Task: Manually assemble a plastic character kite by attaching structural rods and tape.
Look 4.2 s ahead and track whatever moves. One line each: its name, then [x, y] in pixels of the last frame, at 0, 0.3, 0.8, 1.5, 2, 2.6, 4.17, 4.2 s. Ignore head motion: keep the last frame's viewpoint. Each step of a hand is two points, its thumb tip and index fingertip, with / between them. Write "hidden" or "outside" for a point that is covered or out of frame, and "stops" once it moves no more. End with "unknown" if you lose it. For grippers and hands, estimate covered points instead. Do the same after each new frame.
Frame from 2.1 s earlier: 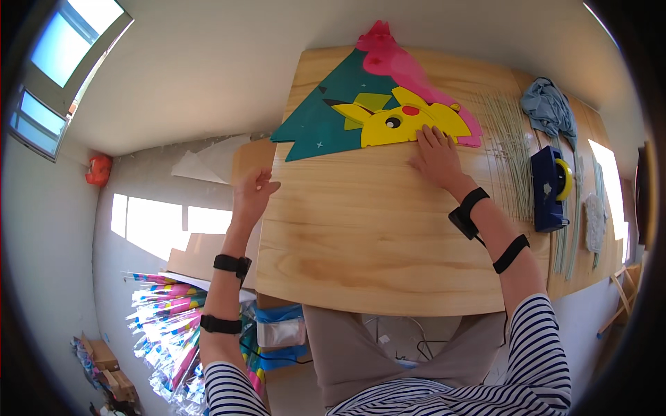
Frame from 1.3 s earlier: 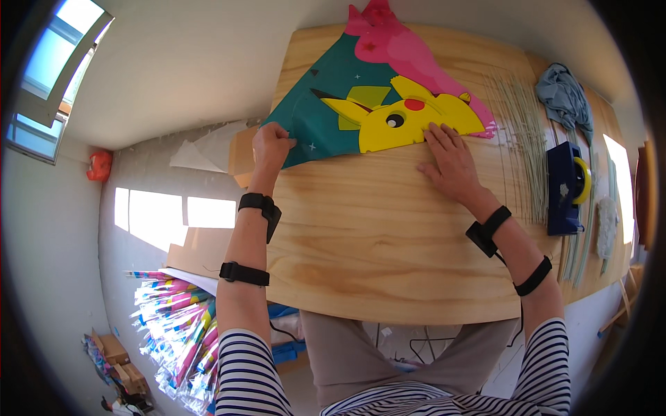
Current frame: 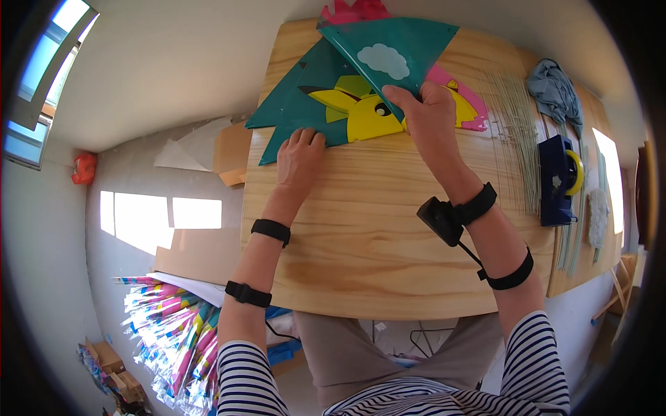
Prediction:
Pikachu plastic kite sheet: [390, 71] [381, 188] [429, 271] [451, 314] [471, 381] [458, 414] [418, 271] [420, 272]
left hand: [323, 146]/[318, 136] [296, 140]/[311, 145] [357, 219]/[349, 206] [398, 231]/[395, 217] [440, 365]/[444, 338] [446, 382]/[431, 374] [221, 201]/[210, 195] [236, 205]/[222, 196]
right hand: [386, 91]/[408, 109] [386, 301]/[393, 300] [390, 339]/[391, 338] [415, 363]/[421, 340] [434, 354]/[440, 346] [437, 390]/[451, 383] [555, 270]/[556, 266] [555, 271]/[559, 265]

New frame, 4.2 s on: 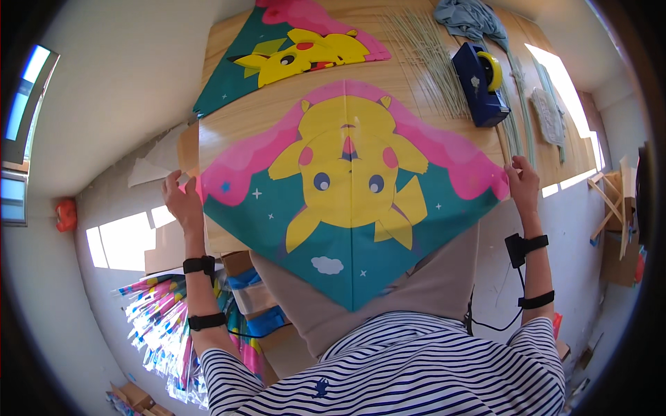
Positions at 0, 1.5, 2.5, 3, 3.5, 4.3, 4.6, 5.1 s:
Pikachu plastic kite sheet: [349, 182] [334, 157] [347, 144] [353, 180] [349, 184] stops
left hand: [191, 179]/[179, 174] [217, 54]/[213, 56] [335, 192]/[342, 142] [371, 264]/[364, 220] [319, 236]/[303, 210] [324, 238]/[317, 210] [325, 238]/[320, 211] [232, 241]/[216, 225]
right hand: [509, 166]/[512, 161] [392, 254]/[397, 217] [401, 101]/[404, 88] [407, 222]/[407, 191] [356, 241]/[357, 205] [458, 193]/[474, 171] [342, 243]/[342, 207] [341, 243]/[343, 208]

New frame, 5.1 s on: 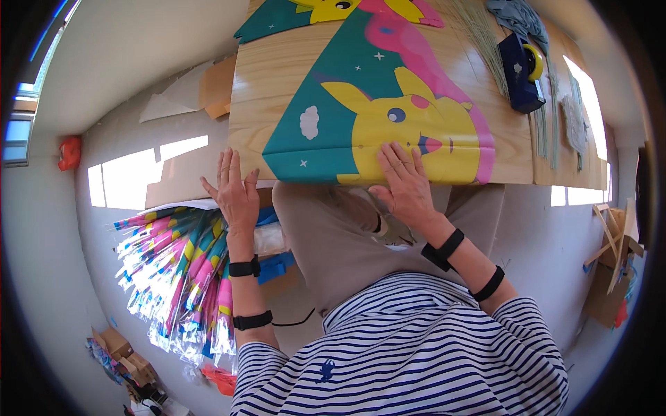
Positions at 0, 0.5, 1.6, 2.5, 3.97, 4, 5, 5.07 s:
thin pale kite rod: hidden hidden [554, 111] [402, 149] [401, 147] [401, 147] [384, 149] [382, 149]
left hand: [255, 169]/[242, 150] [327, 184]/[326, 154] [324, 191]/[322, 156] [349, 152]/[352, 149] [350, 151]/[352, 149] [349, 151]/[352, 150] [339, 152]/[339, 149] [335, 152]/[336, 149]
right hand: [373, 188]/[382, 152] [448, 169]/[466, 145] [549, 141]/[548, 139] [467, 162]/[467, 161] [473, 152]/[472, 151] [473, 152]/[472, 150] [459, 148]/[467, 148] [459, 147]/[467, 148]

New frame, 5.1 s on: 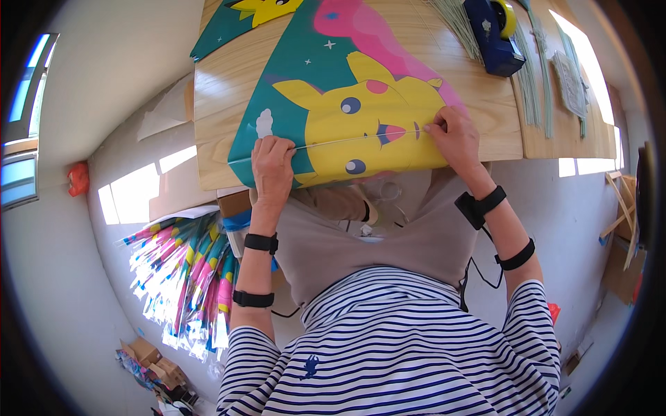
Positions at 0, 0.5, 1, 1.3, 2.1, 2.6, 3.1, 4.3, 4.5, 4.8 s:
thin pale kite rod: [339, 140] [340, 139] [341, 140] [343, 139] [344, 140] [346, 139] [359, 140] [397, 106] [396, 117] [404, 126]
left hand: [294, 151]/[293, 148] [311, 145]/[310, 145] [311, 145]/[309, 143] [311, 145]/[310, 144] [294, 162]/[294, 161] [308, 165]/[309, 163] [333, 151]/[333, 148] [374, 74]/[376, 77] [376, 88]/[379, 92] [387, 97]/[390, 100]
right hand: [430, 126]/[439, 126] [430, 126]/[439, 125] [430, 126]/[440, 126] [431, 126]/[440, 126] [519, 95]/[524, 98] [519, 89]/[517, 88] [532, 94]/[532, 97] [503, 90]/[502, 89] [514, 48]/[513, 51] [511, 45]/[512, 51]

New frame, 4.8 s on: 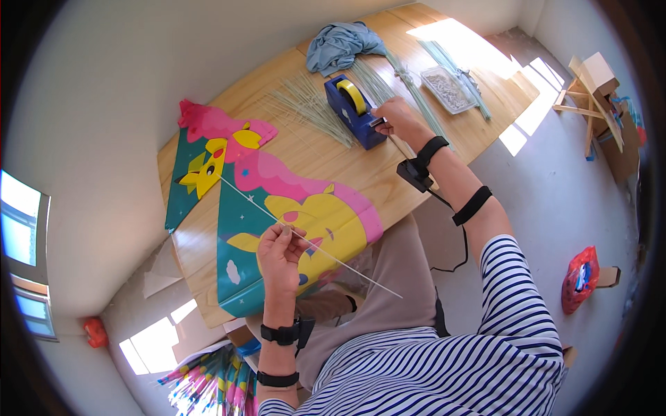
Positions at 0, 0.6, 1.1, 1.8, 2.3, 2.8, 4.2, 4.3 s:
thin pale kite rod: [307, 240] [416, 216] [396, 189] [405, 229] [419, 223] [388, 207] [398, 189] [398, 190]
strip of clear tape: [377, 122] [440, 214] [445, 225] [449, 237] [438, 231] [427, 216] [411, 202] [410, 203]
left hand: [286, 228]/[290, 229] [401, 193]/[401, 194] [380, 157]/[380, 153] [391, 195]/[392, 195] [405, 198]/[407, 197] [370, 181]/[371, 182] [369, 132]/[366, 136] [370, 132]/[367, 135]
right hand: [372, 111]/[377, 114] [479, 280]/[478, 282] [479, 283]/[479, 282] [481, 295]/[481, 292] [475, 299]/[475, 295] [477, 293]/[479, 291] [462, 290]/[463, 286] [461, 289]/[463, 286]

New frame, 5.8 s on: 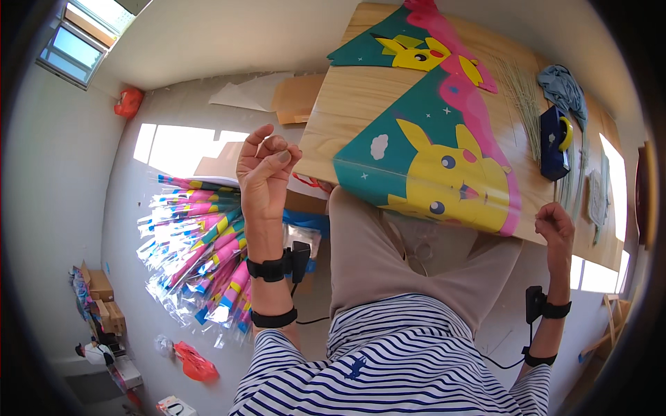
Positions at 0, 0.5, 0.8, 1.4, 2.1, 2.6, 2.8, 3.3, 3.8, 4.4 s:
thin pale kite rod: [432, 184] [426, 182] [425, 179] [429, 178] [430, 180] [425, 180] [427, 179] [422, 180] stops
strip of clear tape: [435, 184] [428, 182] [427, 179] [431, 178] [433, 180] [427, 180] [427, 179] [422, 180] stops
left hand: [283, 155]/[271, 132] [276, 151]/[267, 150] [272, 151]/[265, 151] [286, 164]/[280, 159] [297, 163]/[295, 160] [295, 157]/[292, 154] [301, 153]/[298, 143] [312, 152]/[308, 142] [320, 154]/[315, 143] [320, 157]/[314, 146]
right hand: [539, 224]/[541, 219] [539, 220]/[541, 216] [540, 213]/[542, 210] [553, 209]/[552, 202] [558, 213]/[558, 205] [540, 214]/[540, 208] [528, 208]/[529, 207] [503, 201]/[504, 199] stops

